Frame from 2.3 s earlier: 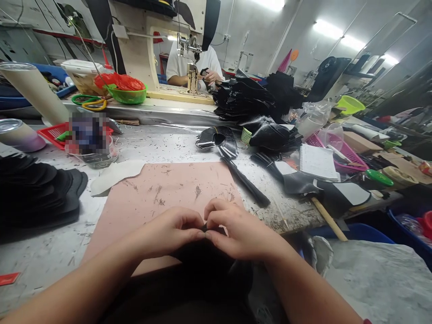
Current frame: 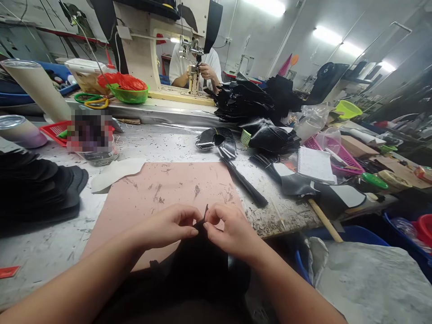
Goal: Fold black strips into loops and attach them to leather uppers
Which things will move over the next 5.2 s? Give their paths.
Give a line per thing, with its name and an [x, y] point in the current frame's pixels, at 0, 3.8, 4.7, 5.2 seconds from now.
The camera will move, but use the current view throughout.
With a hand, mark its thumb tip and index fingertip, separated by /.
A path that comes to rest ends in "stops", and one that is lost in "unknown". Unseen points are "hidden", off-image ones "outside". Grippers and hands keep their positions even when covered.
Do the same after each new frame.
black leather upper: [204, 261] [186, 117] stops
black leather upper: hidden [185, 212] [177, 181] [177, 181]
white reinforcement patch: [121, 171] [121, 171] [113, 176] [149, 154]
left hand: [200, 232]/[198, 231] [162, 224]/[152, 225] [110, 192]/[115, 191] [109, 189]/[115, 190]
right hand: [208, 224]/[211, 229] [193, 206]/[189, 205] [111, 168]/[115, 163] [155, 149]/[155, 148]

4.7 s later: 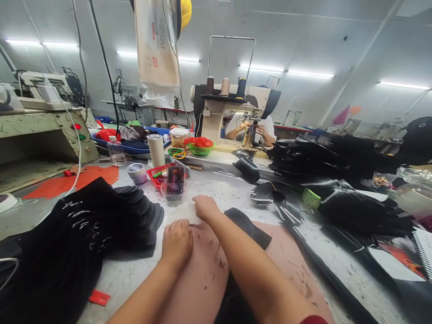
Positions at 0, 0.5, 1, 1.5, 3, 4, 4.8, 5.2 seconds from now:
black leather upper: [244, 236] [244, 236] [246, 287] [260, 320] [260, 308] [246, 272] [246, 266] [246, 266]
white reinforcement patch: [188, 212] [227, 207] [308, 268] [295, 279] [265, 273] [247, 219] [249, 216] [249, 216]
white reinforcement patch: hidden hidden [182, 210] [182, 210] [182, 210] [183, 212] [153, 210] [196, 252]
left hand: [187, 230]/[190, 230] [188, 228]/[189, 229] [263, 277]/[253, 251] [265, 265]/[259, 280] [248, 263]/[246, 259] [181, 226]/[184, 223] [141, 216]/[140, 210] [192, 287]/[204, 280]
right hand: [190, 207]/[192, 202] [234, 202]/[233, 200] [320, 270]/[312, 264] [312, 303]/[317, 289] [280, 280]/[271, 271] [251, 220]/[237, 204] [200, 224]/[193, 225] [204, 246]/[198, 248]

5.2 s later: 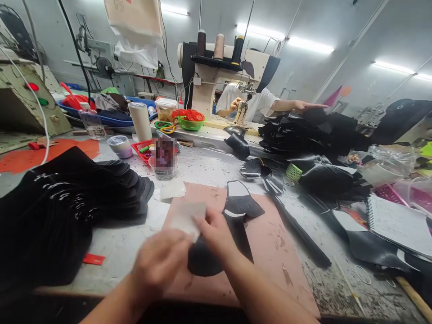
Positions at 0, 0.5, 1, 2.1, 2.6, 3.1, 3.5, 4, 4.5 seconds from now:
black leather upper: [236, 225] [236, 225] [228, 230] [230, 232] [232, 226] [225, 198] stops
white reinforcement patch: [184, 219] [214, 271] [205, 266] [199, 254] [209, 260] [217, 241] stops
black zipper strip: hidden hidden hidden hidden hidden hidden hidden [290, 213] [298, 224]
left hand: [180, 245]/[191, 238] [184, 296]/[195, 294] [191, 290]/[201, 283] [197, 315]/[201, 285] [194, 305]/[201, 281] [240, 207]/[233, 206] [279, 210]/[277, 205] [279, 204]/[277, 203] [290, 217]/[285, 217]
right hand: [191, 212]/[186, 215] [218, 265]/[219, 237] [213, 261]/[213, 233] [207, 273]/[198, 255] [210, 287]/[211, 246] [295, 205]/[295, 204] [285, 201]/[286, 202] [291, 204]/[292, 205] [292, 206]/[291, 211]

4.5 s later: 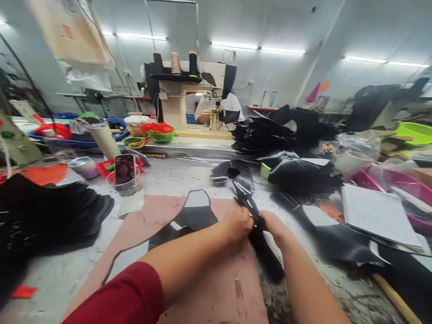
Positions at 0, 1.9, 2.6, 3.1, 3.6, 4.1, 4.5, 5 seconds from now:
black leather upper: [177, 230] [176, 191] [184, 223] [184, 230] [185, 244] [184, 250] [183, 249] [184, 245]
white reinforcement patch: [127, 261] [142, 236] hidden hidden hidden hidden hidden hidden
black zipper strip: [257, 229] [167, 297] [165, 289] [165, 289] [147, 295] [143, 300] stops
left hand: [246, 223]/[244, 223] [166, 197]/[165, 199] [168, 228]/[167, 227] [161, 238]/[162, 237] [117, 314]/[130, 314] [122, 319]/[127, 319] [124, 321]/[129, 316] [125, 322]/[130, 312]
right hand: [252, 210]/[251, 217] [184, 299]/[167, 290] [171, 227]/[172, 228] [167, 244]/[167, 259] [149, 274]/[151, 283] [161, 284]/[166, 277] [151, 281]/[162, 274] [149, 274]/[155, 288]

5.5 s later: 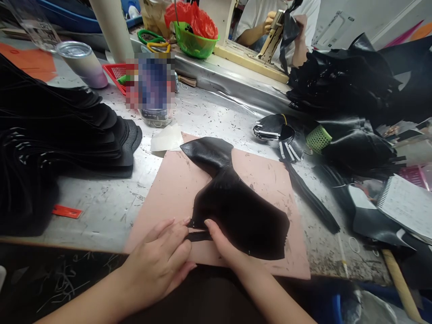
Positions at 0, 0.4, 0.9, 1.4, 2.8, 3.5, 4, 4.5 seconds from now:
black leather upper: [233, 198] [232, 195] [229, 191] [228, 193] [227, 192] [225, 191] stops
black zipper strip: [203, 236] [203, 236] [221, 235] [228, 232] [229, 233] [235, 233] [238, 232] [244, 232]
left hand: [192, 255]/[190, 248] [195, 263]/[190, 253] [207, 263]/[206, 235] [215, 255]/[209, 227] [225, 263]/[221, 228] [231, 259]/[228, 227] [236, 261]/[235, 227] [243, 267]/[241, 229]

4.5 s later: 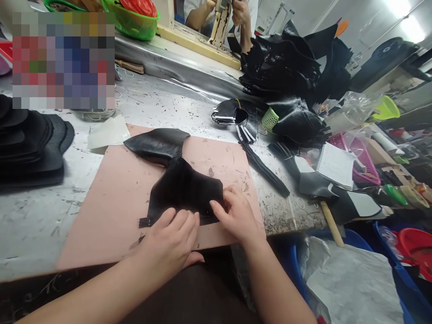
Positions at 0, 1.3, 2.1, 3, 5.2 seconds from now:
black leather upper: [179, 180] [187, 183] [196, 199] [190, 202] [201, 193]
black zipper strip: [204, 219] [157, 227] [163, 243] [154, 244] [215, 244]
left hand: [203, 252]/[200, 217] [186, 219]/[192, 209] [204, 239]/[195, 221] [201, 241]/[190, 226] [224, 271]/[220, 266]
right hand: [211, 203]/[218, 208] [207, 228]/[211, 233] [212, 242]/[208, 242] [211, 240]/[208, 238] [261, 208]/[262, 208]

